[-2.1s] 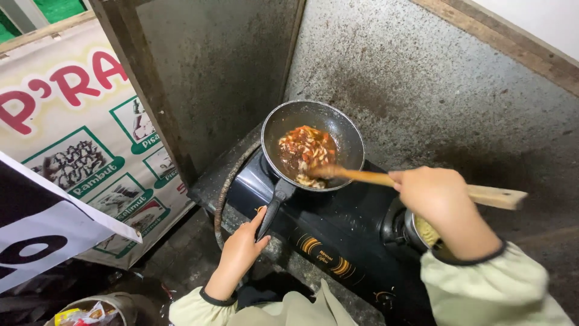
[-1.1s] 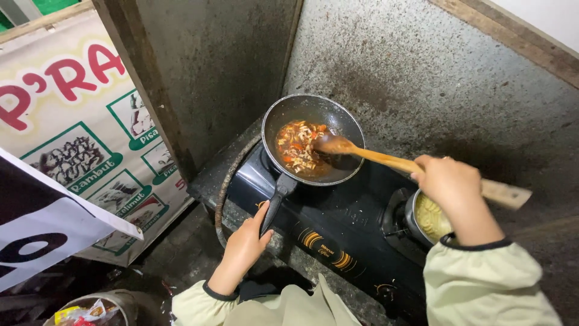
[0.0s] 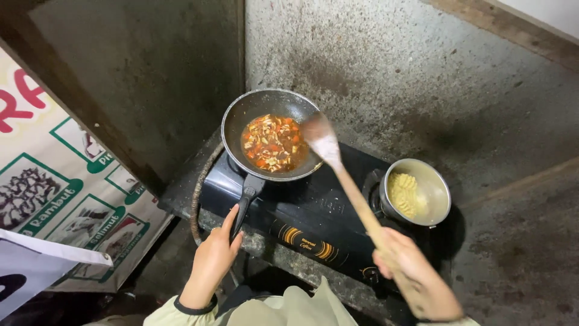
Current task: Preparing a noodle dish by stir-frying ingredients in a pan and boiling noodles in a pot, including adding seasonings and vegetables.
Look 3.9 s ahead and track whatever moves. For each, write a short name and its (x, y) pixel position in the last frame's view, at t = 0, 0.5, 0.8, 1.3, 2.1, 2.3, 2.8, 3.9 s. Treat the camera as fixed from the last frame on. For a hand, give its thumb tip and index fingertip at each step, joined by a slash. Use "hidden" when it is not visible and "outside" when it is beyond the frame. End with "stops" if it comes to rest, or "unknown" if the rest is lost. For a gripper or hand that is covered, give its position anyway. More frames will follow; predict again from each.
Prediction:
long wooden spatula: (369, 220) (356, 235) (372, 245) (399, 212) (401, 113) (381, 135) (362, 153) (363, 158)
right hand: (383, 235)/(373, 235) (371, 252)/(357, 262) (399, 286)/(385, 296) (414, 237)/(412, 212) (394, 121)/(390, 126) (372, 139)/(370, 138) (357, 156)/(354, 157) (399, 199)/(389, 197)

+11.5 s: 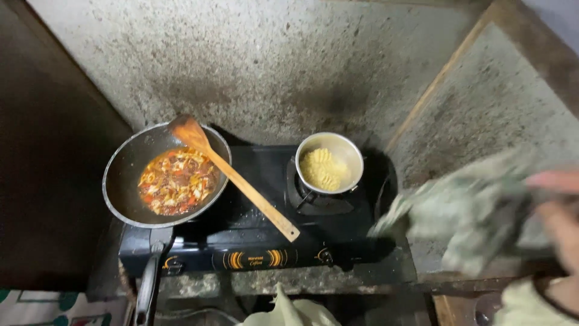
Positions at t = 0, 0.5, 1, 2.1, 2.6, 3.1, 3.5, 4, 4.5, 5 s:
long wooden spatula: (240, 182) (240, 182) (240, 182) (240, 182) (240, 182) (240, 182) (240, 182) (211, 184) (224, 233) (206, 239)
small metal pot: (329, 164) (329, 164) (329, 164) (329, 164) (329, 164) (331, 162) (329, 161) (312, 139) (261, 126) (241, 137)
green checked cloth: (470, 210) (382, 225) (387, 244) (364, 156) (366, 150) (359, 156) (359, 152) (344, 127) (293, 105) (273, 115)
yellow instant noodles: (323, 169) (323, 169) (323, 169) (323, 169) (323, 169) (324, 169) (323, 166) (310, 146) (268, 132) (248, 144)
right hand: (531, 220)/(518, 198) (410, 214)/(417, 183) (379, 277)/(396, 239) (361, 148)/(369, 140) (364, 147)/(377, 138) (349, 159)/(359, 151) (350, 155)/(356, 150) (337, 131)/(345, 122) (287, 107)/(298, 100) (267, 114)/(279, 107)

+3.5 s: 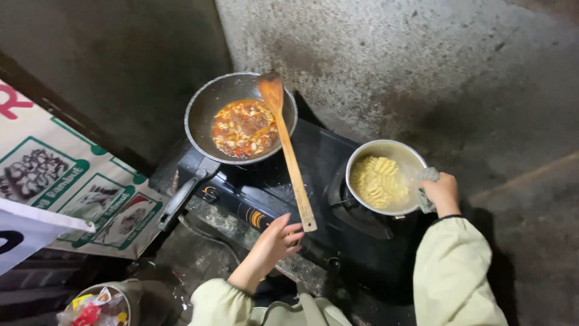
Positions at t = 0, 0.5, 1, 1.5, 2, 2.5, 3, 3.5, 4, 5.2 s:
long wooden spatula: (288, 152) (260, 143) (235, 187) (216, 183) (237, 172) (210, 169) (189, 170) (165, 166) (170, 183) (205, 150)
small metal pot: (387, 178) (379, 147) (331, 110) (308, 113) (299, 113) (295, 107) (295, 102) (297, 106) (288, 104) (292, 102)
green checked cloth: (427, 187) (423, 151) (375, 104) (350, 105) (340, 104) (334, 98) (335, 90) (334, 94) (324, 90) (327, 94)
yellow instant noodles: (377, 180) (373, 153) (336, 119) (314, 122) (299, 120) (287, 115) (290, 112) (294, 118) (279, 113) (219, 114)
left hand: (287, 217)/(296, 216) (265, 219)/(260, 206) (177, 274)/(203, 225) (149, 264)/(175, 217) (157, 266)/(194, 203) (157, 247)/(181, 194) (142, 262)/(157, 208) (104, 268)/(130, 213) (92, 244)/(129, 200) (149, 223)/(171, 176)
right hand: (415, 185)/(426, 183) (413, 152)/(428, 147) (367, 103)/(385, 100) (345, 102)/(361, 100) (338, 99)/(352, 99) (331, 92)/(346, 91) (333, 86)/(350, 83) (334, 88)/(348, 87) (318, 82)/(338, 83) (329, 90)/(342, 87)

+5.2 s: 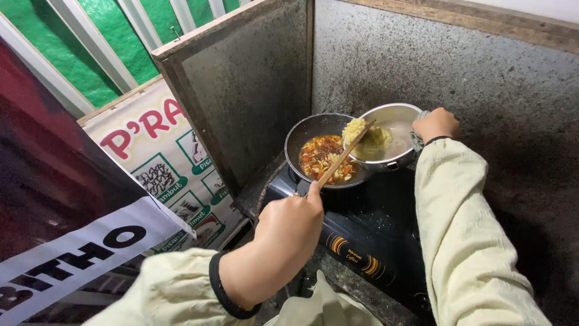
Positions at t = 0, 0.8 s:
long wooden spatula: (337, 164) (325, 172)
yellow instant noodles: (360, 134) (340, 166)
left hand: (296, 218)/(313, 182) (269, 245)/(290, 207)

